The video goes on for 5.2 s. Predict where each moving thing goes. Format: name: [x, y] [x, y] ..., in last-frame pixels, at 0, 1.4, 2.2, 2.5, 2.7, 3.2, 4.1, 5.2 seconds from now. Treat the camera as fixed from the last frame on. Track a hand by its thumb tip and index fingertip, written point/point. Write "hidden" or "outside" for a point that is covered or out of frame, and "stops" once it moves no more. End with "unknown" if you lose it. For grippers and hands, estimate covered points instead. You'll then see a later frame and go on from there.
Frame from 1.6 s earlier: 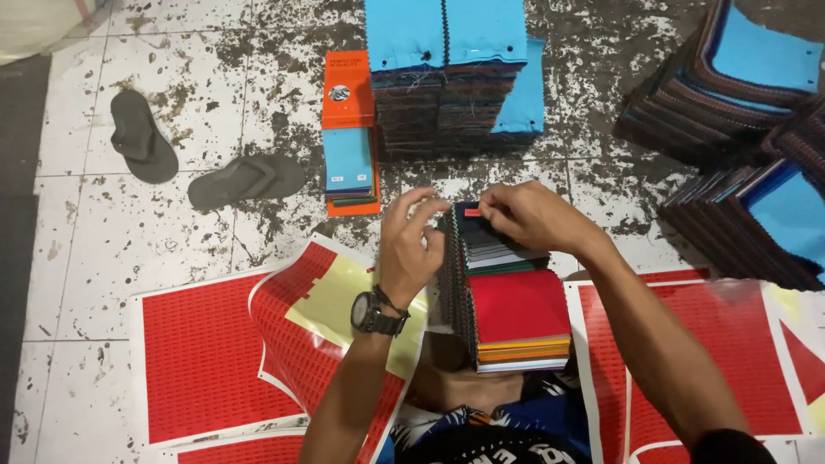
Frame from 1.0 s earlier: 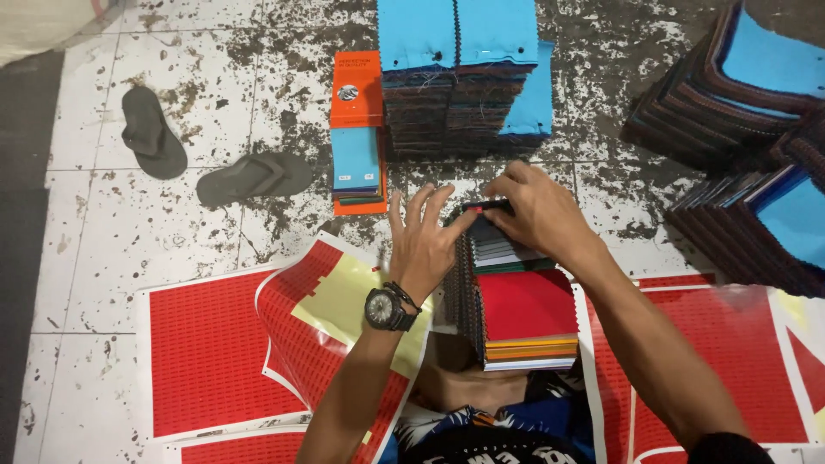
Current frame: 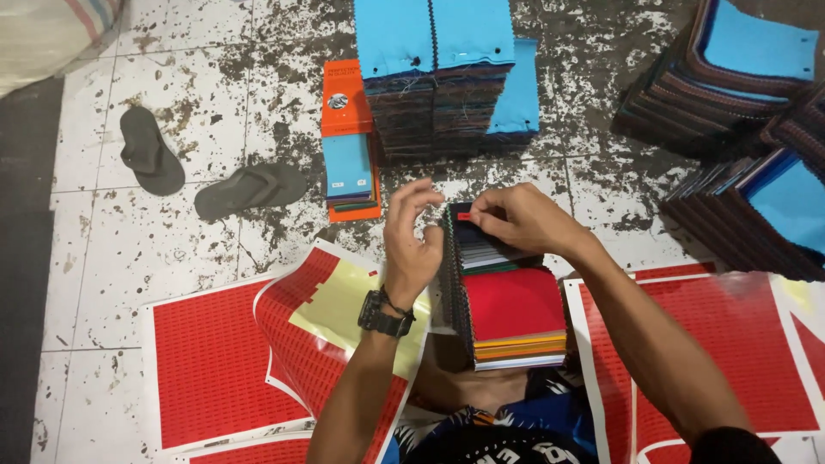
small red sticker: hidden [460, 228] [464, 213] [459, 211] [460, 211] [462, 210] hidden hidden
small red sticker: hidden hidden hidden hidden hidden hidden [464, 234] [462, 214]
left hand: [424, 226]/[441, 200] [463, 182]/[489, 156] [432, 224]/[446, 217] [437, 226]/[454, 220] [440, 230]/[454, 218] [417, 218]/[434, 208] [456, 172]/[491, 154] [441, 233]/[457, 218]
right hand: [476, 223]/[474, 224] [470, 236]/[460, 225] [478, 215]/[478, 219] [475, 221]/[473, 218] [476, 217]/[473, 194] [472, 211]/[478, 206] [471, 238]/[466, 237] [487, 212]/[485, 198]

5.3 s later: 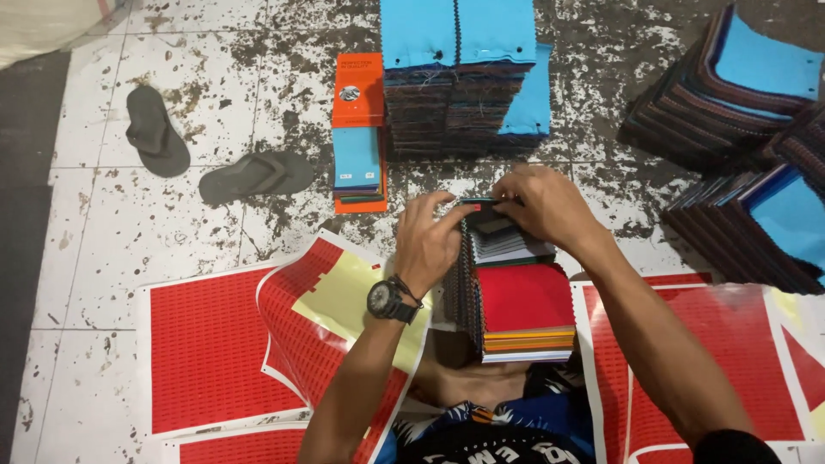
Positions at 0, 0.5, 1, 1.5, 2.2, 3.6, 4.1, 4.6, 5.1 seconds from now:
left hand: [445, 226]/[466, 210] [399, 200]/[407, 192] [412, 188]/[431, 185] [467, 136]/[510, 130] [443, 216]/[453, 212] [480, 219]/[481, 216] [451, 218]/[471, 192] [468, 233]/[469, 186] [494, 254]/[495, 204]
right hand: [500, 208]/[499, 200] [503, 206]/[503, 206] [505, 240]/[509, 236] [489, 225]/[483, 219] [487, 213]/[486, 215] [534, 266]/[486, 194] [520, 263]/[476, 188] [513, 222]/[489, 179] [543, 252]/[512, 202]

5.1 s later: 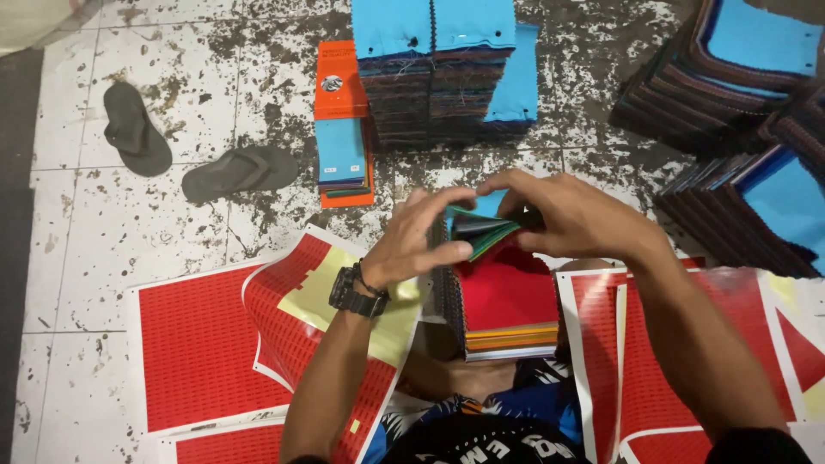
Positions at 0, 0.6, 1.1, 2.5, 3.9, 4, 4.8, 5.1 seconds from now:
multicolored fabric swatch book with blue cover: [505, 277] [506, 290] [510, 302] [494, 270] [502, 270] [509, 270] [538, 55] [515, 75]
left hand: [469, 252]/[473, 197] [488, 258]/[497, 219] [489, 284]/[502, 254] [464, 221]/[457, 166] [494, 321]/[477, 254] [503, 312]/[484, 245] [521, 100]/[497, 112] [510, 102]/[492, 123]
right hand: [521, 247]/[487, 197] [518, 375]/[516, 342] [547, 373]/[517, 314] [501, 263]/[517, 209] [546, 213]/[539, 215] [544, 201]/[540, 209] outside/[544, 4] [532, 16]/[527, 42]

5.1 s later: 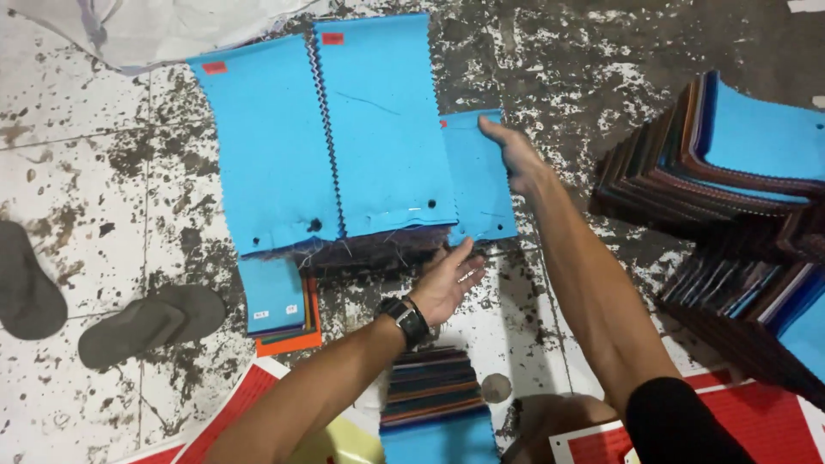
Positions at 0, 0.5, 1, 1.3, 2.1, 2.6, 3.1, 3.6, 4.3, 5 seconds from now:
multicolored fabric swatch book with blue cover: [477, 178] [478, 170] [479, 178] [481, 178] [481, 171] [463, 209] stops
red sticker sheet with narrow yellow strip: [741, 432] [741, 432] [741, 432] [741, 432] [741, 432] [741, 432] [741, 432] [692, 448] [644, 428] [643, 428]
left hand: [473, 235]/[456, 243] [460, 230]/[460, 247] [463, 235]/[468, 252] [464, 234]/[467, 252] [463, 225]/[469, 244] [470, 264]/[467, 266] outside outside outside outside
right hand: [488, 112]/[487, 130] [473, 110]/[482, 118] [491, 112]/[486, 121] [471, 117]/[477, 110] [504, 114]/[518, 100] [520, 164]/[526, 148] outside/[716, 448] outside outside outside

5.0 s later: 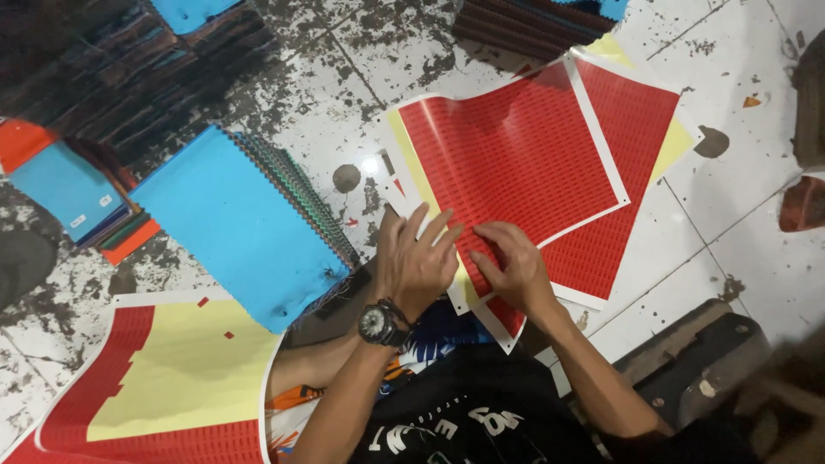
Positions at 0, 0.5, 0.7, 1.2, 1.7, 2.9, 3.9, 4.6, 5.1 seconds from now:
red sticker sheet with narrow yellow strip: [511, 174] [508, 167] [508, 167] [510, 165] [507, 166] [512, 168] [510, 168] [509, 164] [516, 155]
left hand: [453, 245]/[460, 229] [468, 256]/[480, 228] [468, 260]/[482, 230] [475, 277]/[488, 234] [479, 281]/[498, 258] [477, 289]/[496, 258] [473, 287]/[485, 242] [467, 261]/[480, 216] [475, 254]/[508, 213]
right hand: [471, 255]/[475, 230] [492, 276]/[495, 265] [488, 280]/[495, 269] [481, 286]/[495, 274] [481, 287]/[489, 285] [485, 286]/[498, 277] [481, 279]/[489, 277] [477, 258]/[490, 247] [481, 250]/[490, 238]

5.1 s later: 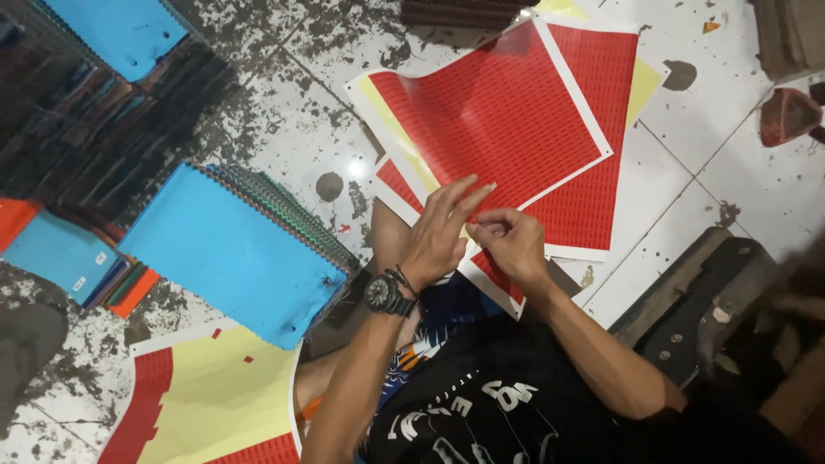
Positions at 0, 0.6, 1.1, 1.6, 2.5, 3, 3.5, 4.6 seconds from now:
red sticker sheet with narrow yellow strip: [487, 131] [489, 128] [484, 130] [489, 124] [491, 130] [489, 129] [505, 136] [505, 136]
small red sticker: hidden hidden hidden hidden hidden hidden [431, 259] [157, 272]
left hand: [466, 236]/[488, 190] [477, 229]/[442, 174] [454, 214]/[437, 176] [430, 196]/[401, 164] [451, 230]/[436, 170] [454, 228]/[433, 172] [380, 194]/[379, 163] [118, 330]/[113, 292]
right hand: [471, 231]/[478, 217] [484, 241]/[474, 222] [464, 226]/[470, 218] [464, 242]/[466, 239] [456, 219]/[474, 204] [460, 217]/[465, 216] [441, 251]/[458, 211] [180, 275]/[182, 269]

